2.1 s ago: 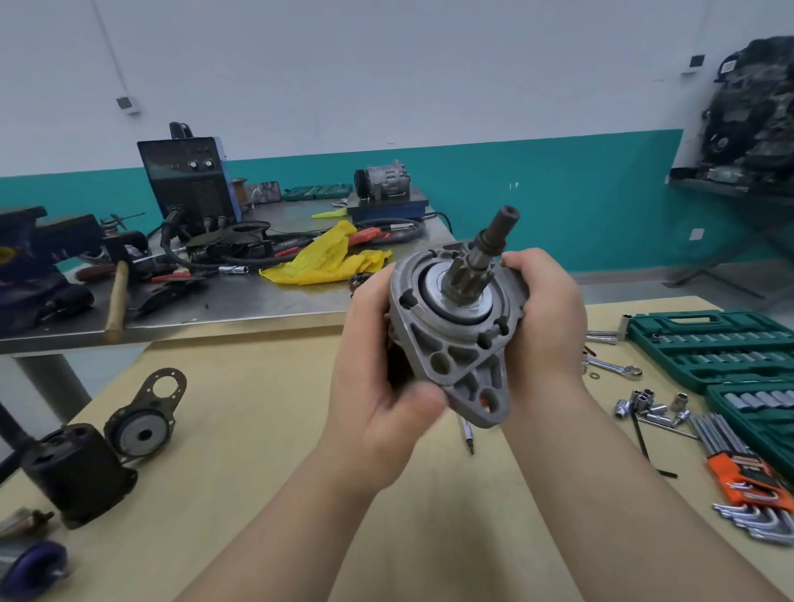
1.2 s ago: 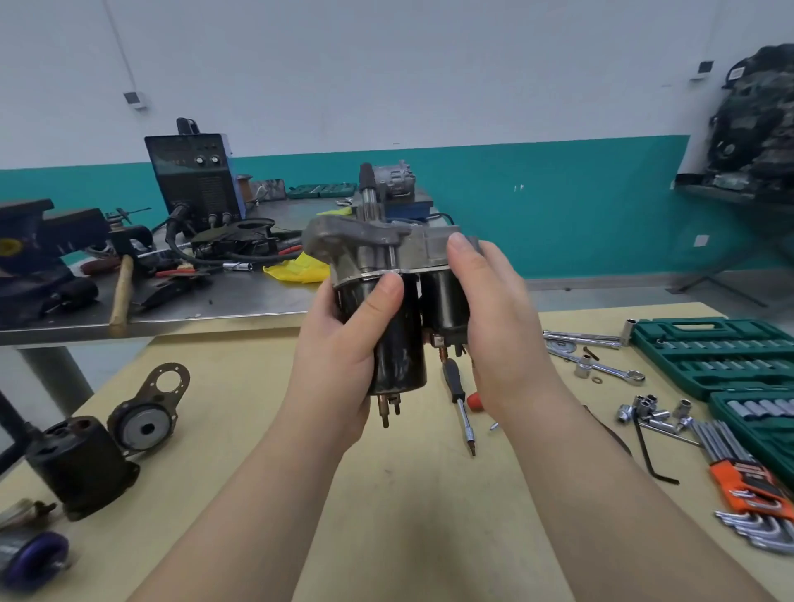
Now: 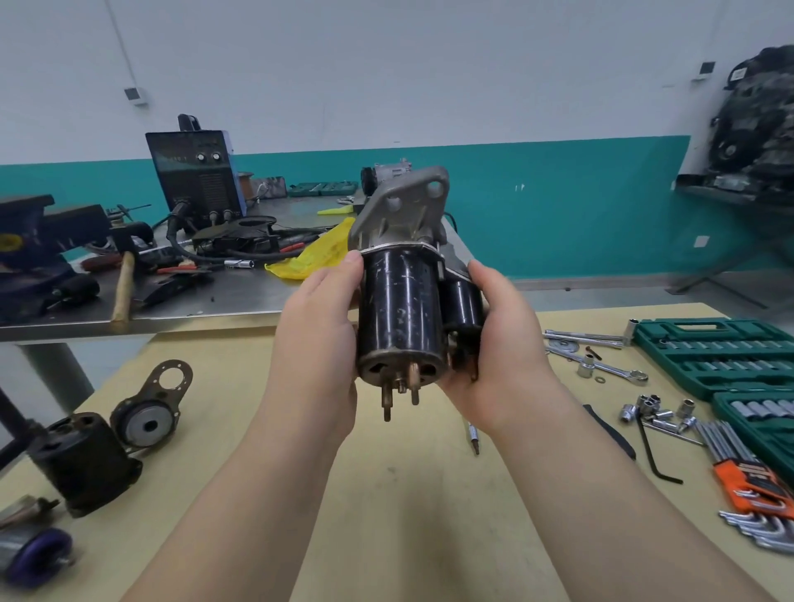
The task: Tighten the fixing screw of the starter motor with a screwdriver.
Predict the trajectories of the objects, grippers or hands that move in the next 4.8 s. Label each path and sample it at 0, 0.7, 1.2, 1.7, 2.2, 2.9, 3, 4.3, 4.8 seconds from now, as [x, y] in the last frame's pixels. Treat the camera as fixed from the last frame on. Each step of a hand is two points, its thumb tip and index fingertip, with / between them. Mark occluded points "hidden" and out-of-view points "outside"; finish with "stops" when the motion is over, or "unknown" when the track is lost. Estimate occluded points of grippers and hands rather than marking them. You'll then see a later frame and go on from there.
starter motor: [407, 285] [387, 293] [368, 316] [372, 320] [377, 320] [387, 303] [386, 300] [404, 311] [452, 337]
left hand: [360, 253]/[385, 265] [358, 275]/[396, 273] unknown
right hand: [461, 264]/[425, 278] [439, 262]/[405, 281] [426, 267]/[396, 315] [428, 275]/[401, 325] [429, 283]/[394, 318] [439, 265]/[407, 283] [440, 257]/[400, 281] [517, 233]/[436, 274] [531, 249]/[457, 257]

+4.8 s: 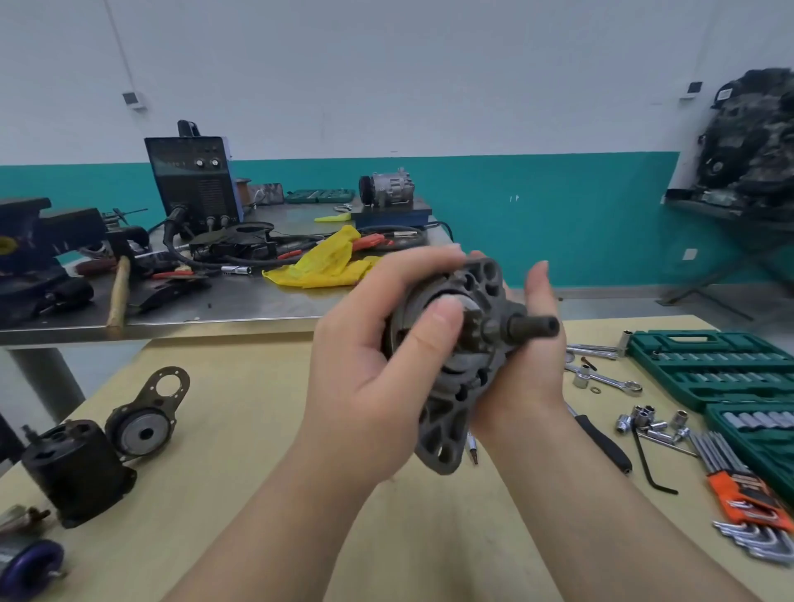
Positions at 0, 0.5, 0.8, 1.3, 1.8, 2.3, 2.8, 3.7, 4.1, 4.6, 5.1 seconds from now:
starter motor: [457, 348] [469, 353] [462, 349] [438, 350] [438, 337] [426, 334] [423, 331] [428, 327] [435, 329] [450, 328] [454, 329]
left hand: [444, 304]/[458, 265] [445, 321]/[439, 262] [400, 279]/[446, 288] [418, 262]/[453, 273] [468, 326]/[445, 277] [437, 366]/[428, 295] [452, 349]/[428, 291] [466, 355]/[430, 288] [486, 354]/[438, 281] [501, 370]/[457, 285] [502, 375]/[462, 285]
right hand: [533, 262]/[459, 268] [509, 280]/[479, 277] [514, 264]/[498, 252] [485, 283]/[456, 207] [521, 235]/[460, 270] [516, 255]/[474, 292] [511, 267]/[471, 287] [503, 270]/[458, 297] [507, 266]/[459, 295] [503, 278]/[464, 298] [499, 281]/[463, 300]

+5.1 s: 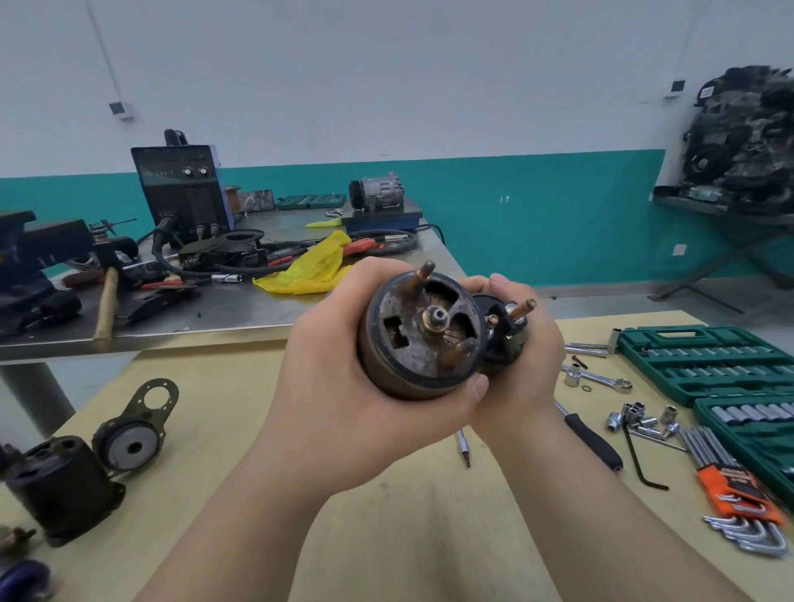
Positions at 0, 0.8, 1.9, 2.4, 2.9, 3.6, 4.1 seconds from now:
starter motor: [435, 334] [366, 357] [368, 422] [373, 427] stops
left hand: [482, 379]/[439, 291] [362, 287]/[389, 297] [371, 378]/[371, 397] [381, 382]/[380, 405] [384, 385]/[378, 406] [379, 384]/[377, 405] [360, 384]/[368, 400]
right hand: [481, 284]/[445, 304] [403, 279]/[382, 291] [402, 387]/[388, 402] [410, 391]/[399, 420] [422, 400]/[417, 411] [415, 394]/[432, 428] [417, 394]/[409, 407]

